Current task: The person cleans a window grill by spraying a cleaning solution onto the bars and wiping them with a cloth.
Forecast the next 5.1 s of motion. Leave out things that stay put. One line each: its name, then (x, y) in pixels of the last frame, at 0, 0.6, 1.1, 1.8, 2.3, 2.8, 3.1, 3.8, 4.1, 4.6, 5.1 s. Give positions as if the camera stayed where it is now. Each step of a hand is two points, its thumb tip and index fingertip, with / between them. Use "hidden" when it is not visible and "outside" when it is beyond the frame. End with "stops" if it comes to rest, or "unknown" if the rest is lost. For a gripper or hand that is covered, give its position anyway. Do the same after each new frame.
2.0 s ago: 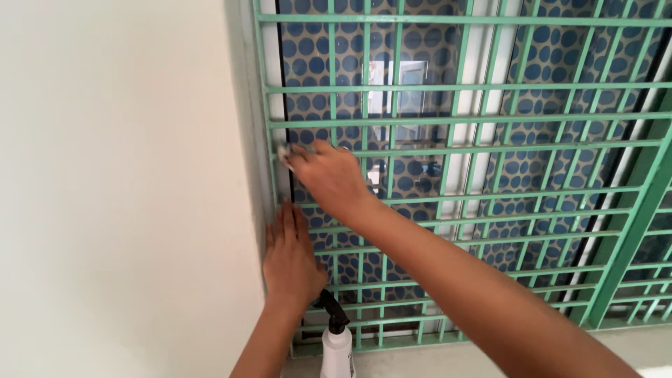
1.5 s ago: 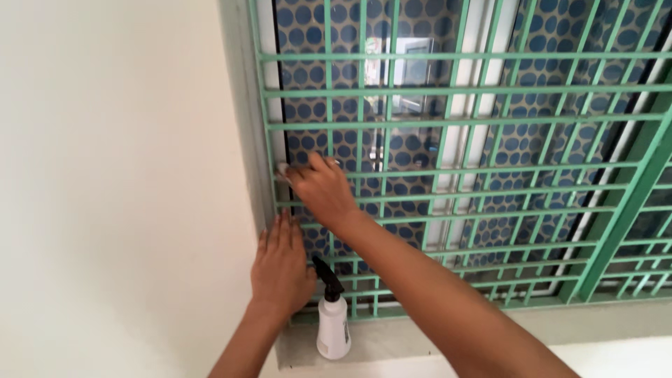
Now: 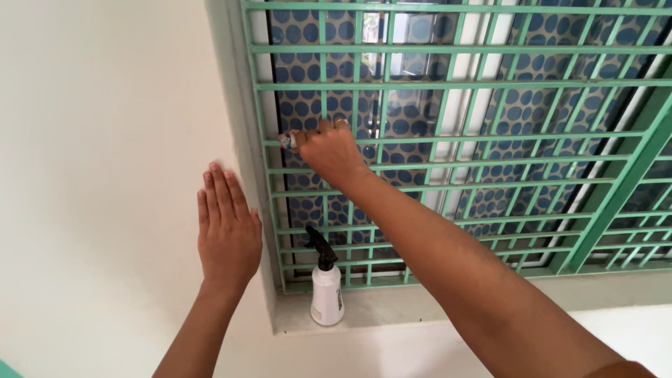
orange and blue patterned cloth: (289, 141) (319, 138) (327, 134) (318, 175) (315, 170) (305, 168) (278, 168) (279, 175) (279, 176) (316, 180) (315, 217)
left hand: (256, 211)/(228, 174) (258, 211)/(231, 176) (275, 216)/(265, 166) (331, 184)/(302, 154) (321, 185)/(300, 172) (292, 211)/(291, 167) (305, 229)/(279, 176) (297, 246)/(279, 195) (304, 263)/(283, 220) (306, 267)/(304, 241) (322, 228)/(323, 226)
right hand: (309, 143)/(311, 140) (315, 149)/(315, 141) (319, 147)/(315, 128) (347, 190)/(332, 182) (320, 187)/(324, 163) (332, 176)/(314, 157) (293, 186)/(285, 175) (298, 178)/(283, 165) (293, 177)/(291, 176) (338, 188)/(325, 174) (336, 225)/(328, 214)

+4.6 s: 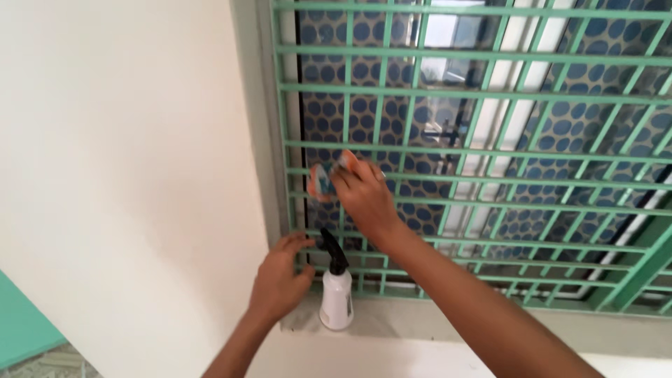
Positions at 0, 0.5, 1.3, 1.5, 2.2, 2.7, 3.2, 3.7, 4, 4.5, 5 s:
orange and blue patterned cloth: (327, 180) (321, 216) (324, 213) (325, 192) (332, 188) (323, 190) (315, 191) (319, 188) (318, 186) (314, 192) (337, 199)
left hand: (308, 266)/(309, 240) (328, 228)/(330, 226) (316, 221)/(317, 203) (319, 209)/(320, 196) (331, 206)/(336, 198) (313, 211)/(318, 200) (295, 201)/(303, 194) (308, 203)/(314, 197) (310, 202)/(316, 192) (300, 198)/(305, 191) (334, 226)/(332, 204)
right hand: (348, 189)/(336, 174) (340, 227)/(334, 215) (345, 223)/(343, 207) (374, 216)/(369, 198) (397, 216)/(395, 165) (393, 217)/(394, 168) (397, 216)/(394, 167) (401, 216)/(393, 167) (401, 215)/(387, 167) (403, 210)/(387, 166) (393, 218)/(390, 171)

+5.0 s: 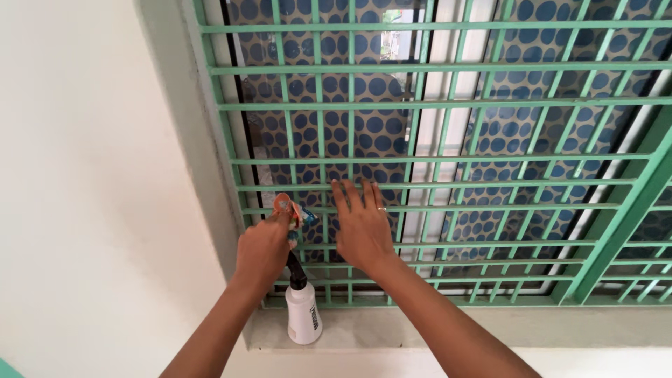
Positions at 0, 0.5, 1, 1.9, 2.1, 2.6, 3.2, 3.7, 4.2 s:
orange and blue patterned cloth: (291, 214) (279, 224) (292, 244) (284, 245) (288, 236) (287, 232) (291, 236) stops
white spray bottle with black trigger: (301, 301) (295, 312) (310, 305) (351, 303) stops
left hand: (289, 242)/(286, 220) (274, 241)/(266, 216) (289, 244)/(281, 236) (290, 249)/(279, 247) (293, 236)/(278, 238) (286, 246)/(282, 235) (291, 256)/(291, 244) stops
right hand: (346, 230)/(338, 184) (285, 283)/(293, 245) (314, 280)/(314, 250) (344, 283)/(341, 248) (345, 282)/(339, 249) (343, 252)/(322, 230) (352, 236)/(331, 196) (353, 238)/(331, 196) (355, 242)/(333, 196)

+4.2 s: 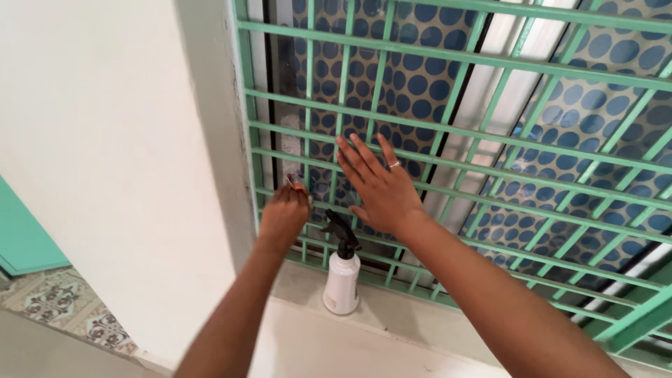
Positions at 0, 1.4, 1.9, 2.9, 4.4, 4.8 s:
orange and blue patterned cloth: (297, 188) (288, 143) (289, 148) (296, 145) (281, 216) (279, 220)
left hand: (291, 203)/(294, 194) (284, 161)/(290, 152) (282, 160)/(289, 159) (285, 159)/(288, 162) (290, 214)/(279, 224) (287, 212)/(283, 219)
right hand: (353, 209)/(340, 152) (344, 211)/(336, 150) (345, 212)/(337, 152) (323, 219)/(336, 155) (327, 216)/(339, 161) (330, 220)/(338, 163)

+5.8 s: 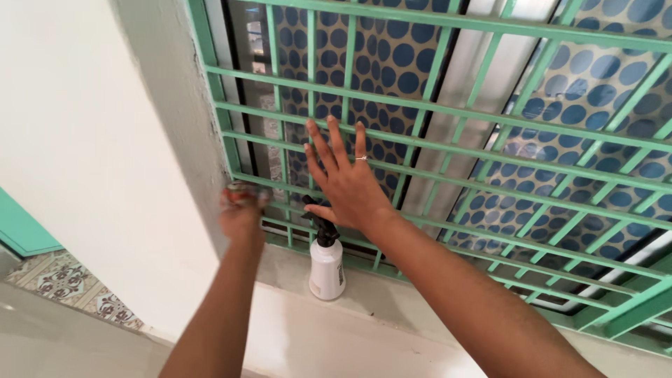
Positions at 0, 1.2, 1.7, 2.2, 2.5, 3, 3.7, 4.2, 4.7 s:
orange and blue patterned cloth: (245, 196) (266, 200) (238, 212) (252, 221) (265, 210) (253, 208) (266, 222) (276, 223) (277, 217)
left hand: (251, 195)/(249, 193) (277, 198)/(264, 203) (225, 223)/(244, 211) (248, 226)/(252, 214) (232, 216)/(232, 197) (265, 217)/(258, 192) (258, 224)/(258, 211) (277, 232)/(280, 217) (270, 228)/(279, 223)
right hand: (307, 208)/(312, 146) (308, 208)/(311, 146) (303, 210)/(312, 149) (272, 224)/(257, 218) (289, 207)/(276, 199) (261, 209)/(259, 196) (304, 246)/(288, 217) (304, 248)/(292, 219) (308, 246)/(299, 218)

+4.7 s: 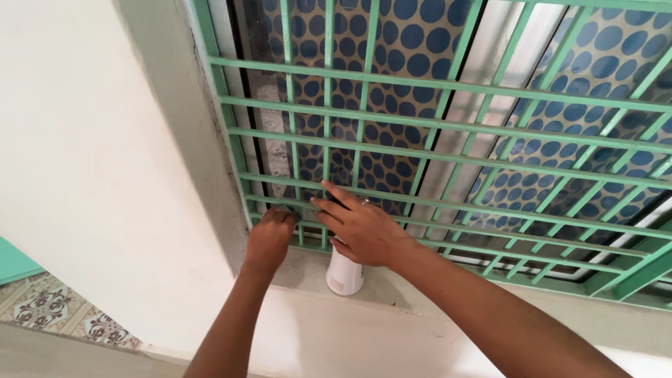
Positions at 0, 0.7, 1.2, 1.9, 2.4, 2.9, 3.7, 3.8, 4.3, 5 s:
orange and blue patterned cloth: (288, 214) (274, 223) (276, 211) (271, 237) (278, 229) (270, 230) (288, 232) (268, 230) (271, 233) (257, 219)
left hand: (282, 227)/(290, 220) (266, 220)/(274, 214) (273, 224)/(277, 218) (276, 259)/(277, 250) (289, 252)/(286, 237) (273, 249)/(272, 241) (281, 250)/(284, 240) (268, 251)/(270, 244) (277, 253)/(278, 244) (233, 224)/(244, 210)
right hand: (333, 241)/(321, 212) (332, 241)/(318, 210) (331, 244)/(318, 211) (325, 244)/(313, 212) (306, 284)/(286, 257) (318, 283)/(299, 251) (312, 285)/(299, 251) (306, 285)/(296, 246) (299, 285)/(286, 251) (327, 202)/(295, 175)

